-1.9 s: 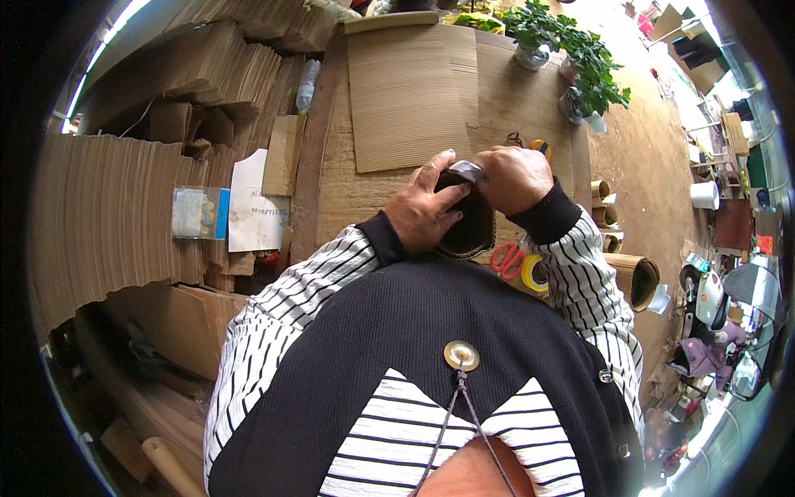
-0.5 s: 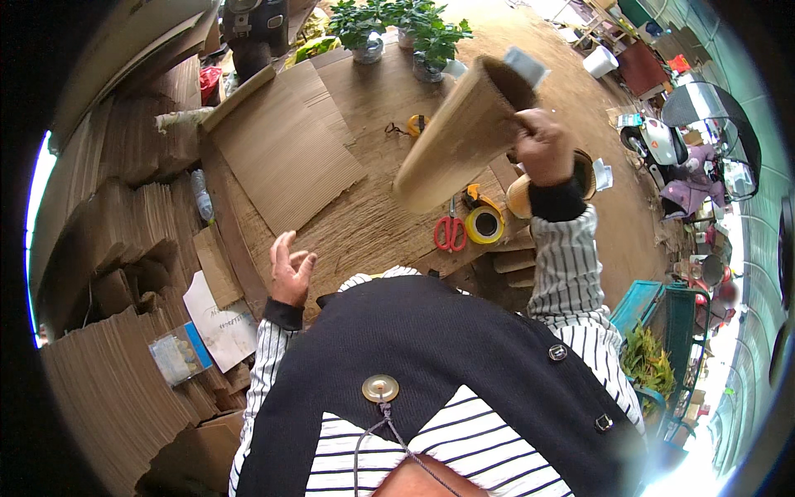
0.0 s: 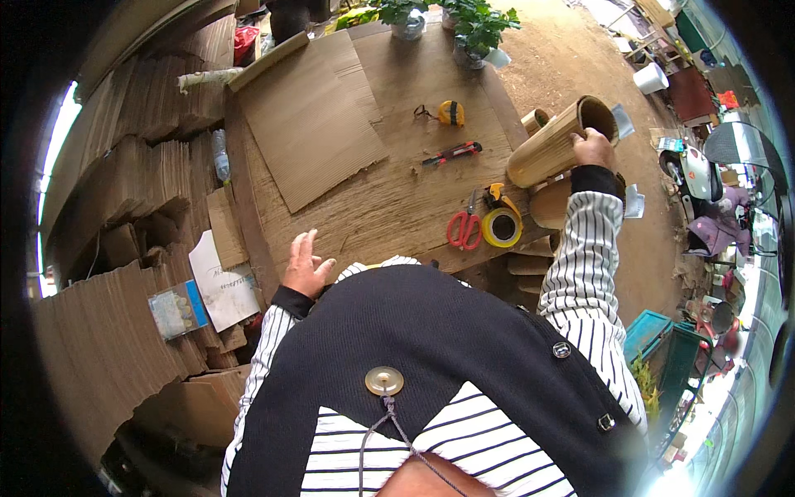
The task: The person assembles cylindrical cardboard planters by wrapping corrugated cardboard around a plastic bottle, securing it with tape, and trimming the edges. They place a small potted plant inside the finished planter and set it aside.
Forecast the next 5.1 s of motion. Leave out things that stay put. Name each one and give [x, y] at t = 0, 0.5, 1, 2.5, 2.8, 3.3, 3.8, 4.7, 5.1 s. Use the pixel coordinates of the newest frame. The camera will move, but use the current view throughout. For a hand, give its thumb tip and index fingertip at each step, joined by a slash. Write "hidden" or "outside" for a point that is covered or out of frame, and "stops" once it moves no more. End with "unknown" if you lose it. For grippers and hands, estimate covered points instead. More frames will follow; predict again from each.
finished cardboard tube with white label: [562, 143] [531, 153] stops
corrugated cardboard sheet with curled end: [304, 122] [304, 122] [304, 122] [313, 168] [316, 173] stops
leafy plant in plastic-wrapped pot: [405, 15] [405, 15] [405, 15] [405, 15] [409, 13] [384, 13] [347, 83] [339, 186] [334, 201]
small white paper label: hidden hidden hidden hidden hidden hidden [381, 151] [293, 200] [264, 219]
left hand: [330, 261]/[313, 230] [348, 273]/[339, 244] [344, 203]/[333, 190] [338, 181]/[324, 164] [342, 179]/[326, 163] [342, 183]/[327, 165] [341, 172]/[328, 155] [337, 208]/[338, 204] [247, 235]/[250, 237]
right hand: [571, 134]/[582, 134] [484, 214]/[488, 211] [403, 206]/[406, 199] [428, 47]/[434, 47] [430, 27]/[435, 29] [419, 27]/[422, 31] [407, 128]/[393, 139] [408, 194]/[407, 201] [402, 199]/[417, 194]

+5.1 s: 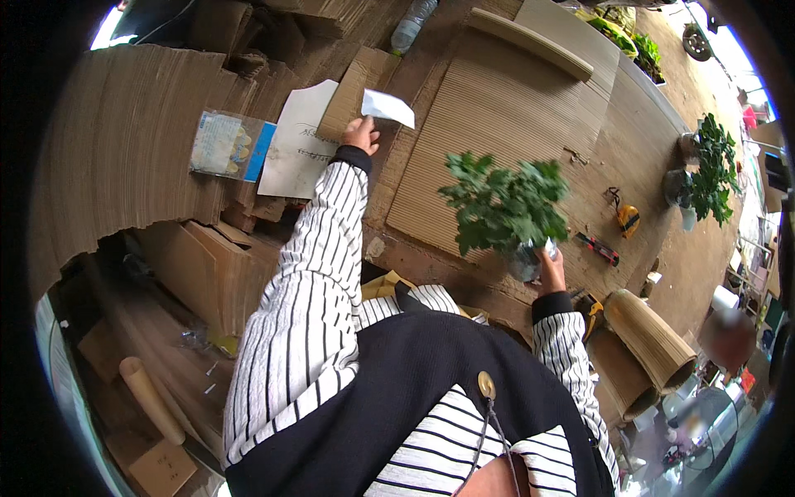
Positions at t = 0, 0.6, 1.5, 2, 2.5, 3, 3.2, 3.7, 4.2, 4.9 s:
corrugated cardboard sheet with curled end: [487, 134] [487, 134] [487, 147] [480, 155] [484, 157] [480, 161] [481, 161] [484, 163] [481, 161] [476, 164]
leafy plant in plastic-wrapped pot: [512, 217] [482, 201] [489, 212] [474, 230] [474, 235] [466, 240] [466, 247] [469, 242] stops
left hand: [368, 120]/[369, 124] [453, 261]/[455, 265] [500, 249]/[503, 246] [486, 265]/[489, 263] [489, 265]/[493, 259] [488, 270]/[492, 260] [494, 266]/[500, 258] [492, 283]/[488, 270] [461, 283]/[465, 250] [432, 281]/[435, 268]
right hand: [538, 245]/[545, 243] [518, 222]/[540, 214] [527, 222]/[550, 202] [517, 246]/[539, 222] [513, 249]/[538, 219] [506, 257]/[535, 225] [500, 288]/[521, 239] [505, 277]/[513, 244] [506, 269]/[505, 243] [508, 269]/[504, 241]

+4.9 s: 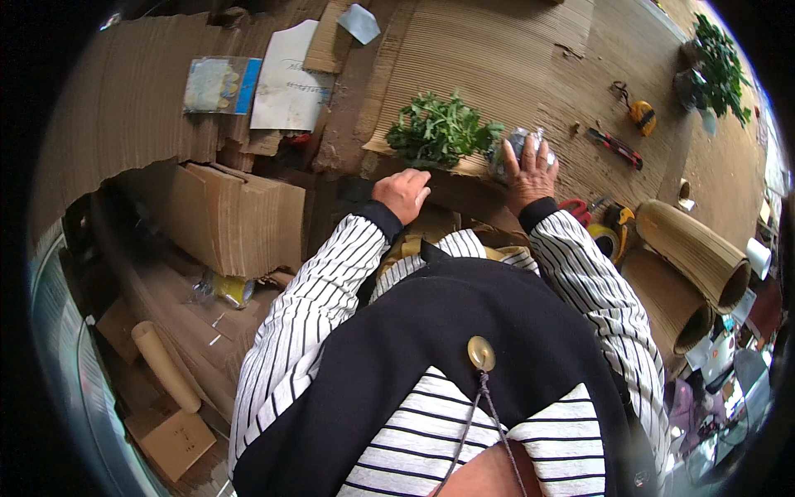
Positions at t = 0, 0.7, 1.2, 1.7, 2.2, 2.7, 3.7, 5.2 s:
corrugated cardboard sheet with curled end: [462, 68] [477, 70] [487, 54] [488, 63] [483, 63] [479, 77] [480, 78] [490, 84]
leafy plant in plastic-wrapped pot: [465, 137] [470, 112] [478, 99] [475, 113] [476, 120] [468, 143] [484, 113] [493, 84]
left hand: [429, 190]/[429, 175] [498, 151]/[507, 115] [512, 137]/[519, 106] [510, 154]/[517, 143] [507, 158]/[515, 157] [507, 171]/[512, 168] [513, 132]/[511, 122] [540, 152]/[552, 111]
right hand: [514, 174]/[504, 142] [521, 157]/[506, 98] [528, 136]/[527, 99] [522, 133]/[542, 122] [517, 127]/[534, 121] [508, 142]/[516, 136] [534, 174]/[544, 141] [558, 166]/[570, 128]

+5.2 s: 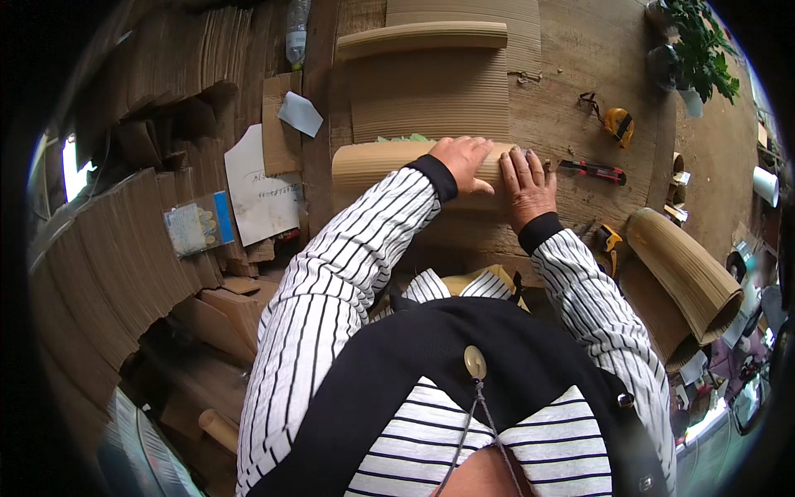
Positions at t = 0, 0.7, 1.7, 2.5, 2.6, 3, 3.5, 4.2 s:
corrugated cardboard sheet with curled end: [420, 143] [442, 145] [437, 162] [430, 199] [430, 199] [433, 196] [423, 175] [425, 171]
leafy plant in plastic-wrapped pot: [422, 142] hidden [518, 190] [520, 198] [521, 199] hidden hidden hidden
left hand: [487, 186]/[486, 143] [455, 133]/[442, 137] [480, 204]/[491, 163] [447, 215]/[445, 188] [439, 206]/[433, 186] [427, 184]/[408, 185] [484, 221]/[481, 171] [479, 199]/[479, 143]
right hand: [511, 191]/[505, 152] [514, 203]/[510, 134] [489, 221]/[533, 179] [503, 244]/[494, 197] [504, 244]/[496, 194] [507, 238]/[502, 179] [501, 223]/[504, 159] [508, 210]/[497, 145]

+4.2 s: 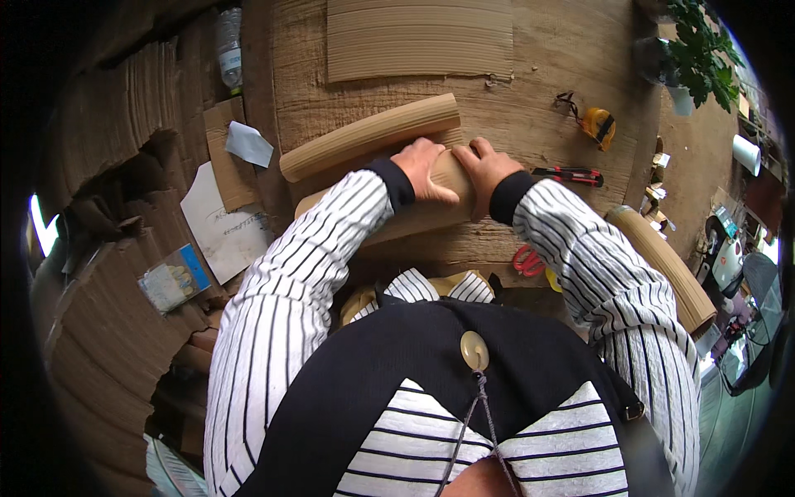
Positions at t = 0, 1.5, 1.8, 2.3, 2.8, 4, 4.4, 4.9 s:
corrugated cardboard sheet with curled end: [388, 186] [407, 219] [403, 215] [387, 196] [403, 192] [420, 174] [399, 174] [386, 174]
leafy plant in plastic-wrapped pot: hidden [480, 184] [474, 170] [479, 164] [478, 143] hidden hidden hidden
left hand: [448, 208]/[440, 147] [440, 173]/[432, 131] [442, 158]/[434, 122] [448, 211]/[436, 151] [446, 186]/[444, 158] unknown
right hand: [479, 215]/[460, 149] [478, 241]/[466, 181] [473, 237]/[463, 166] [473, 217]/[470, 154] [472, 202]/[461, 137] [513, 212]/[489, 142] [477, 202]/[464, 149] [491, 188]/[455, 156]

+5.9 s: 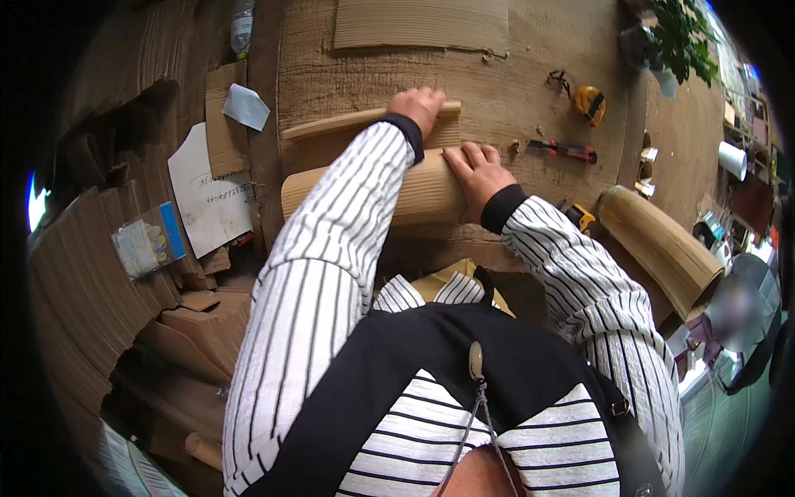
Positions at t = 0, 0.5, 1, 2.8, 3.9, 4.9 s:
corrugated cardboard sheet with curled end: [391, 184] [386, 188] [392, 188] [388, 156] [391, 152] [366, 169]
leafy plant in plastic-wrapped pot: hidden hidden [465, 169] [450, 126] [452, 126] [460, 128]
yellow tape roll in dispenser: [579, 219] [579, 219] [579, 219] [579, 219] [584, 233] [518, 186]
left hand: [433, 111]/[437, 97] [442, 143]/[440, 132] [451, 171]/[443, 141] [423, 149]/[422, 114] [421, 149]/[422, 116] [441, 164]/[445, 131]
right hand: [469, 212]/[449, 152] [466, 190]/[453, 158] [453, 212]/[474, 145] [459, 136]/[472, 127] [547, 228]/[552, 225] [523, 183]/[529, 136]

